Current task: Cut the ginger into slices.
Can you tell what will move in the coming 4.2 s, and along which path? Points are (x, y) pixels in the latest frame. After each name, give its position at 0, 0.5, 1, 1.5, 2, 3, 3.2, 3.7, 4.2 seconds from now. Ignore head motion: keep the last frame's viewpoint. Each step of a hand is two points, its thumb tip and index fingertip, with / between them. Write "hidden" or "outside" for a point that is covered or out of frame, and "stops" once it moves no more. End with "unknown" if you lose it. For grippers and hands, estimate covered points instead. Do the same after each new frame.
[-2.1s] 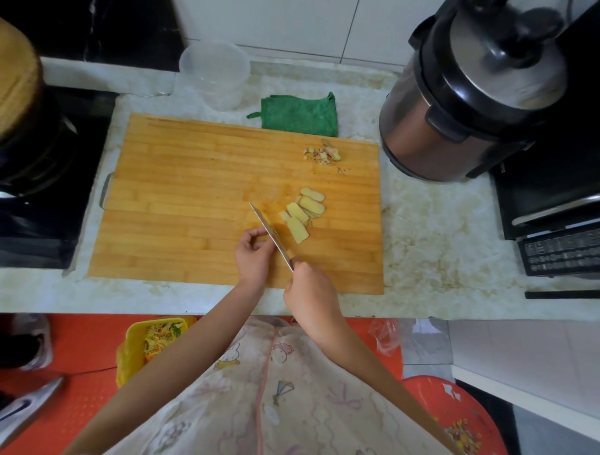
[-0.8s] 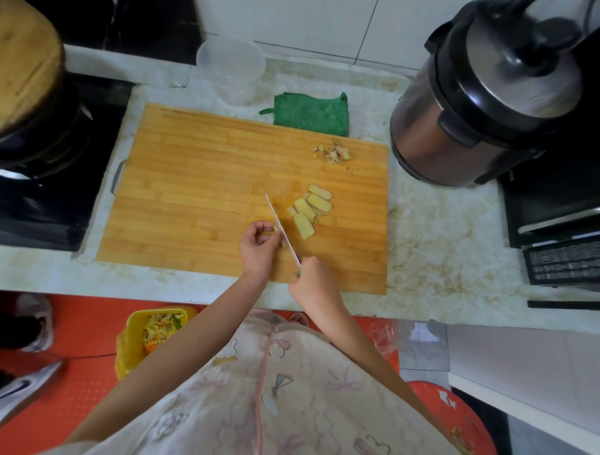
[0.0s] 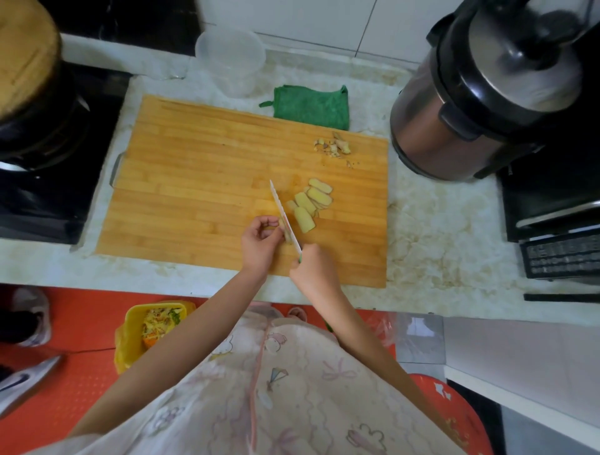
patterned kitchen knife with green handle: (290, 230) (295, 230) (297, 227) (308, 232) (311, 234) (292, 246) (293, 244) (287, 239) (290, 233)
peeled ginger chunk: (285, 230) (286, 230) (286, 230) (286, 236) (259, 230) (274, 235) (277, 231) (276, 233) (281, 229)
left hand: (280, 229)/(276, 223) (282, 227)/(279, 221) (276, 234)/(279, 216) (285, 234)/(282, 224) (261, 236)/(257, 229) (269, 238)/(263, 229) (273, 235)/(268, 227) (270, 230)/(267, 225) (270, 226)/(273, 219)
right hand: (297, 258)/(296, 258) (300, 257)/(298, 264) (308, 251)/(306, 259) (320, 256)/(315, 263) (324, 260)/(318, 265) (301, 271)/(292, 274) (302, 270)/(293, 269) (291, 265)/(291, 272) (297, 261)/(301, 271)

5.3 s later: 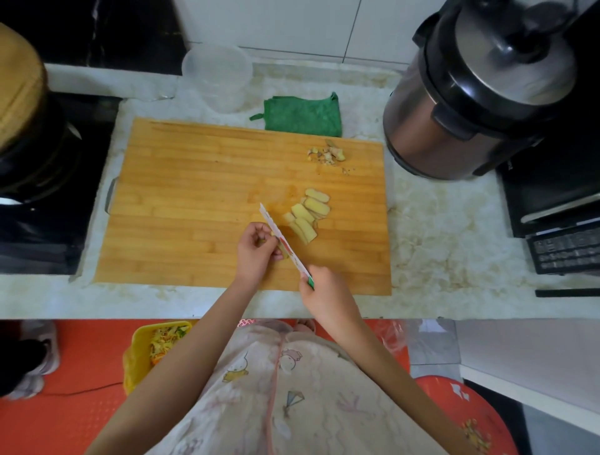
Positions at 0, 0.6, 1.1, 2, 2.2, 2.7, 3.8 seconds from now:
right hand: (304, 273)/(312, 289) (301, 279)/(296, 261) (304, 277)/(299, 267) (300, 274)/(302, 277) (306, 282)/(308, 288) (302, 268)/(302, 276) (299, 274)/(299, 280)

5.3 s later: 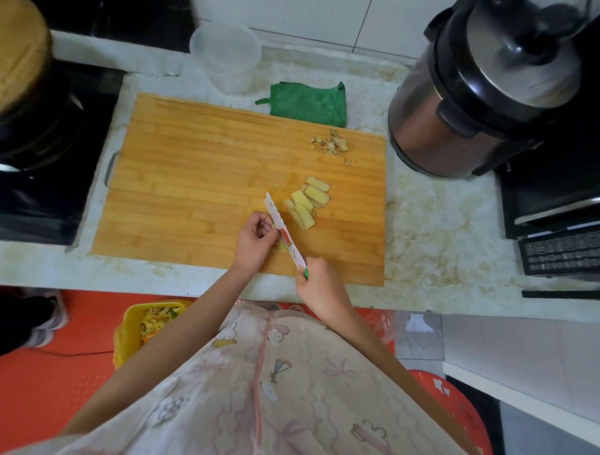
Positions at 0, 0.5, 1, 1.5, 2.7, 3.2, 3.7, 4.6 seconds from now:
patterned kitchen knife with green handle: (291, 244) (285, 245) (287, 246) (291, 250) (293, 253) (290, 255) (290, 257) (290, 248)
right hand: (300, 268)/(302, 276) (296, 271)/(300, 282) (298, 272)/(300, 281) (306, 275)/(311, 286) (308, 280)/(312, 289) (304, 281)/(307, 291) (303, 284)/(307, 293) (302, 274)/(302, 279)

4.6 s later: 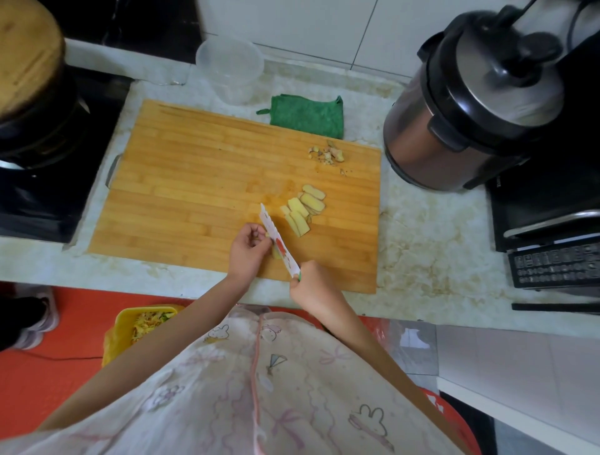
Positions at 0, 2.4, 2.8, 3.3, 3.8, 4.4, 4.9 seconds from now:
patterned kitchen knife with green handle: (284, 252) (274, 251) (279, 251) (283, 255) (280, 240) (282, 249) (280, 239)
peeled ginger chunk: (275, 250) (266, 243) (266, 243) (269, 250) (272, 237) stops
left hand: (270, 240)/(266, 235) (260, 210)/(263, 220) (263, 210)/(265, 219) (260, 243)/(253, 242) (264, 229)/(259, 231) (265, 224)/(259, 225) (266, 223)/(260, 224)
right hand: (295, 277)/(295, 283) (294, 285)/(293, 292) (298, 284)/(298, 286) (297, 283)/(300, 292) (291, 264)/(288, 271) (292, 272)/(290, 278) (290, 263)/(290, 268)

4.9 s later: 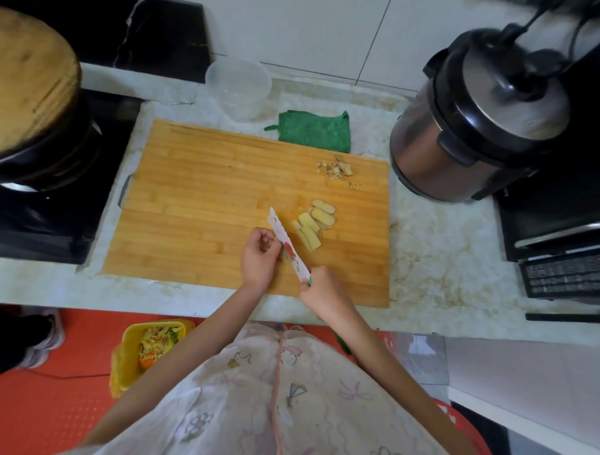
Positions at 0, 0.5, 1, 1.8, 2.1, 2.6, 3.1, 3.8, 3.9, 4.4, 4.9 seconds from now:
patterned kitchen knife with green handle: (294, 256) (293, 253) (289, 257) (291, 262) (289, 259) (287, 262) (288, 261) (289, 265) (290, 271) stops
right hand: (305, 281)/(304, 286) (305, 279)/(304, 284) (300, 285)/(300, 291) (301, 288)/(300, 294) (296, 284)/(295, 285) (293, 290)/(292, 292) (294, 291)/(291, 296) (295, 291)/(294, 300) (298, 297)/(297, 305) (300, 297)/(303, 309) (299, 298)/(302, 308)

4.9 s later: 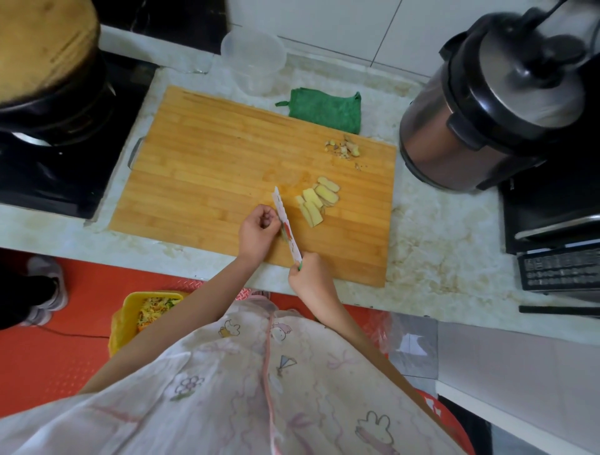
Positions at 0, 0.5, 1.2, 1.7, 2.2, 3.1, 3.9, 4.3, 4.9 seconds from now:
patterned kitchen knife with green handle: (291, 238) (292, 234) (286, 231) (288, 229) (284, 231) (286, 225) (291, 222) stops
peeled ginger chunk: (283, 233) (284, 232) (281, 230) (280, 226) (278, 224) stops
left hand: (276, 221)/(276, 220) (276, 221)/(276, 221) (272, 220)/(273, 219) (272, 217)/(273, 218) (267, 215)/(269, 209) (247, 200)/(255, 214) (270, 220)/(265, 203) (272, 229)/(273, 212) (272, 227)/(270, 211)
right hand: (296, 266)/(299, 274) (297, 263)/(297, 265) (292, 260)/(294, 263) (292, 258)/(292, 257) (292, 259)/(290, 260) (295, 254)/(289, 256) (298, 243)/(296, 249) (297, 244)/(303, 250) (298, 243)/(302, 248)

